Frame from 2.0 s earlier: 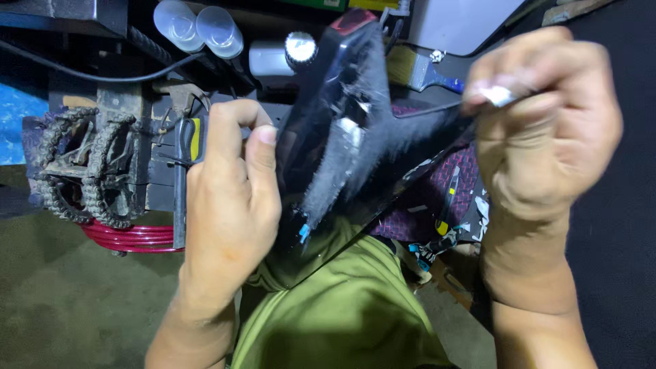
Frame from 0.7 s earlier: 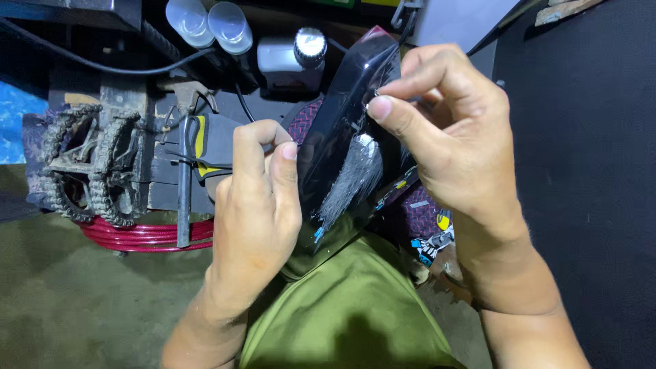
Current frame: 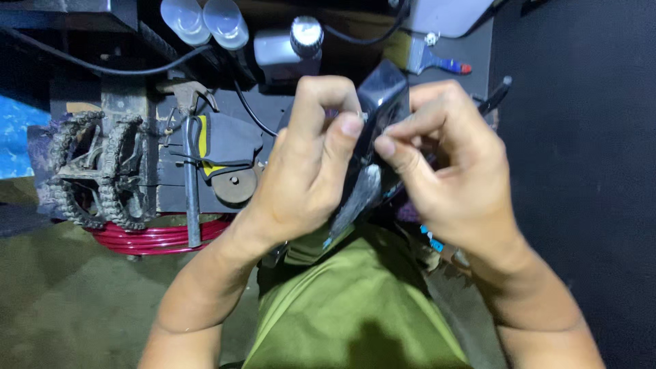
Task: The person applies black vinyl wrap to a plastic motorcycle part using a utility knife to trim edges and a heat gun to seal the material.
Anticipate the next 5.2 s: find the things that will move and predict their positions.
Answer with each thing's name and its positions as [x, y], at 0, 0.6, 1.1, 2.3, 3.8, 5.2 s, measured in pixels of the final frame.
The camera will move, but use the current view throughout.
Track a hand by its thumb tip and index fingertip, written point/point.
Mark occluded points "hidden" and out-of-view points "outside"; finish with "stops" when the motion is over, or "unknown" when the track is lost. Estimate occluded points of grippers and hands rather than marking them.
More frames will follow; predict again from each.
scuffed black plastic motorcycle panel: [367, 174] [373, 168] [368, 165] [376, 168] [369, 185] [385, 158]
small peeled sticker scrap: hidden [363, 114] [346, 105] [342, 106] [364, 127] [500, 185]
left hand: [352, 120]/[344, 107] [353, 118]/[346, 106] [337, 105]/[330, 103] [335, 104]/[325, 106] [350, 124]/[342, 112] [337, 89]/[323, 78]
right hand: [379, 146]/[397, 141] [372, 142]/[391, 139] [375, 145]/[387, 133] [403, 125]/[397, 85] [385, 115]/[399, 91] [501, 198]/[496, 206]

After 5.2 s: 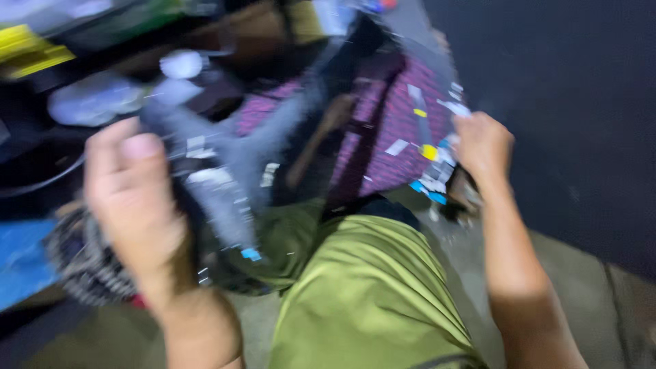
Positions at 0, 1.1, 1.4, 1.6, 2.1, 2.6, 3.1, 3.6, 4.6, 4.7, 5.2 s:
scuffed black plastic motorcycle panel: [261, 169] [238, 191] [234, 175] [238, 169] [232, 184] [243, 176] [225, 174] [225, 187] [207, 197] stops
yellow and grey utility knife: [422, 128] hidden hidden [407, 100] [364, 125] [426, 113] [414, 106] stops
small loose steel blade: [397, 148] [397, 148] [397, 148] [397, 148] [397, 148] [397, 148] [390, 142] [281, 161] [194, 177] stops
left hand: [145, 142]/[146, 131] [145, 141]/[186, 171] [131, 126]/[170, 155] [131, 135]/[164, 151] [140, 137]/[178, 172] [131, 149]/[153, 165] [111, 157]/[147, 134] [121, 141]/[175, 152] [112, 149]/[171, 180] [111, 149]/[171, 180] [108, 146]/[171, 175]
right hand: [463, 122]/[464, 132] [316, 147]/[315, 134] [386, 97]/[386, 91] [409, 107]/[422, 98] [398, 140]/[404, 115] [433, 122]/[435, 119] [394, 145]/[392, 138] [304, 155]/[302, 146] [231, 162]/[229, 159] [224, 159]/[225, 160] [239, 154]/[227, 165]

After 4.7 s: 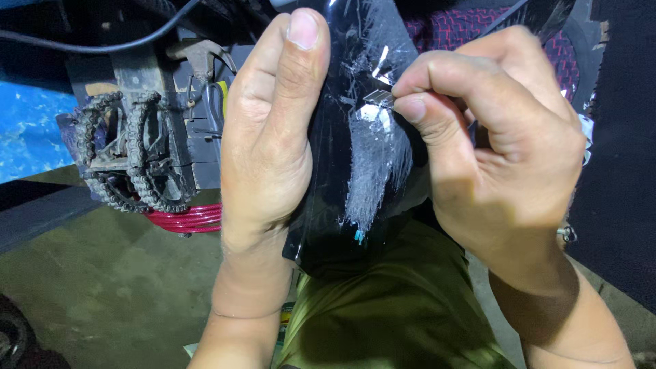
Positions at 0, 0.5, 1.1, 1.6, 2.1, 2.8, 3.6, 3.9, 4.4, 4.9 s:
scuffed black plastic motorcycle panel: [381, 133] [384, 132] [381, 129] [385, 133] [393, 135] [398, 127] [424, 125] [412, 139] [403, 141] [409, 142]
small loose steel blade: [380, 97] [382, 101] [385, 96] [384, 102] [420, 93] [428, 129] hidden hidden hidden hidden
left hand: [300, 20]/[333, 94] [300, 14]/[338, 87] [304, 24]/[349, 49] [314, 35]/[354, 65] [321, 15]/[350, 88] [325, 8]/[343, 90] outside/[374, 70] [370, 14]/[363, 106] [367, 8]/[372, 93] [367, 9]/[369, 99]
right hand: [404, 90]/[409, 90] [423, 89]/[408, 98] [435, 102]/[429, 104] [435, 104]/[425, 101] [447, 106]/[440, 108] [452, 83]/[450, 99] [550, 144]/[560, 124] [418, 123]/[443, 99] [403, 156]/[427, 150] [419, 116]/[442, 106]

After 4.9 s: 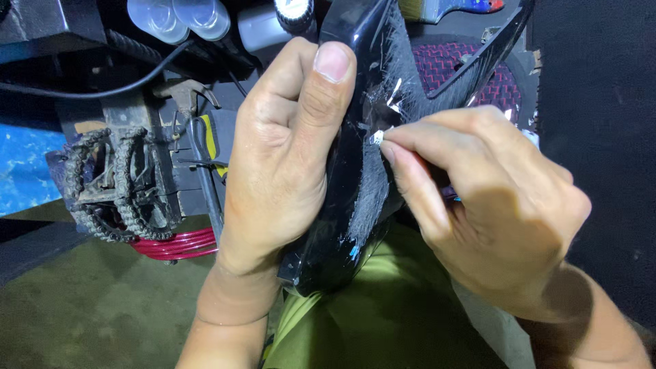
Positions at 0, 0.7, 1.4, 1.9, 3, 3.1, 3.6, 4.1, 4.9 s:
scuffed black plastic motorcycle panel: [377, 156] [366, 154] [366, 149] [354, 150] [329, 171] [324, 170] [364, 165] [390, 164] [379, 166]
left hand: [334, 52]/[342, 121] [316, 44]/[328, 117] [317, 43]/[335, 111] [315, 32]/[329, 106] [281, 34]/[318, 88] [272, 33]/[322, 55] [277, 26]/[334, 63] [284, 29]/[331, 67] [262, 24]/[317, 65]
right hand: [385, 134]/[402, 126] [388, 134]/[403, 119] [389, 136]/[397, 141] [371, 125]/[383, 119] [346, 141]/[349, 125] [342, 161]/[345, 146] [463, 137]/[492, 142] [497, 140]/[494, 143] [629, 167]/[559, 208]

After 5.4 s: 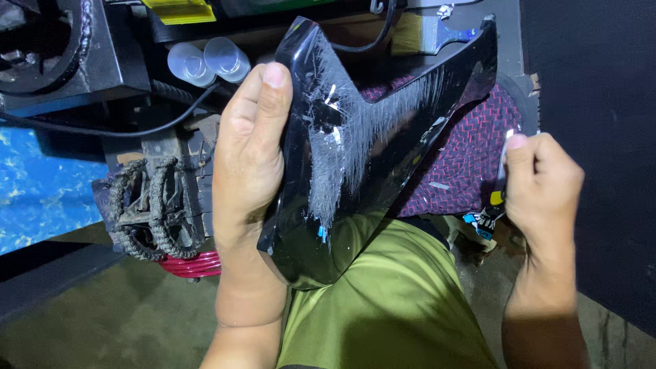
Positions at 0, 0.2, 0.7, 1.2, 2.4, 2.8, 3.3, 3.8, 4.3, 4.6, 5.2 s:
scuffed black plastic motorcycle panel: [357, 156] [367, 157] [392, 143] [365, 168] [382, 190] [381, 186] stops
small loose steel blade: [439, 186] [439, 186] [443, 178] hidden [337, 214] [336, 213] [337, 210] [337, 208] [338, 206] [339, 204] [344, 209]
left hand: [273, 66]/[315, 86] [292, 66]/[320, 91] [338, 83]/[347, 94] [301, 123]/[308, 142] [333, 211]/[327, 180] [336, 208]/[327, 178] [335, 203]/[328, 178] [336, 200]/[329, 177] stops
right hand: [509, 143]/[507, 156] [496, 154]/[502, 147] [451, 182]/[454, 177] [453, 177]/[454, 175] [350, 230]/[347, 202] [352, 228]/[349, 198] [355, 227]/[350, 195] [356, 221]/[350, 192] [358, 221]/[351, 194] [359, 217]/[350, 193] [356, 209]/[356, 197]

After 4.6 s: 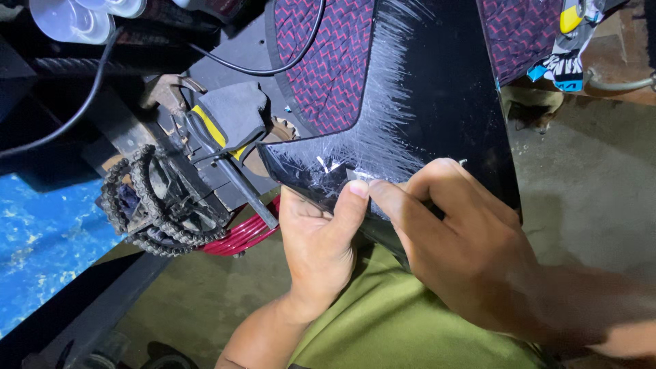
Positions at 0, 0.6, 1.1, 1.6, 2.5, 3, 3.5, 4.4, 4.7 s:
scuffed black plastic motorcycle panel: [422, 135] [421, 132] [417, 132] [413, 123] [393, 168] [363, 165] [380, 153] [379, 142] [375, 140]
small loose steel blade: [362, 176] [372, 183] [362, 179] [351, 183] [328, 192] [317, 149] [313, 176] [305, 181] [309, 182]
left hand: [357, 184]/[338, 155] [354, 182]/[335, 155] [354, 184]/[337, 156] [348, 175]/[334, 146] [305, 210]/[298, 165] [248, 210]/[279, 205] [277, 190]/[226, 126] [324, 188]/[233, 134] [319, 187]/[227, 139]
right hand: [398, 207]/[373, 185] [390, 198]/[385, 187] [386, 217]/[384, 186] [381, 197]/[380, 176] [353, 193]/[351, 194] [343, 147]/[341, 154] [345, 190]/[333, 170] [352, 177]/[319, 162] [357, 175]/[326, 161]

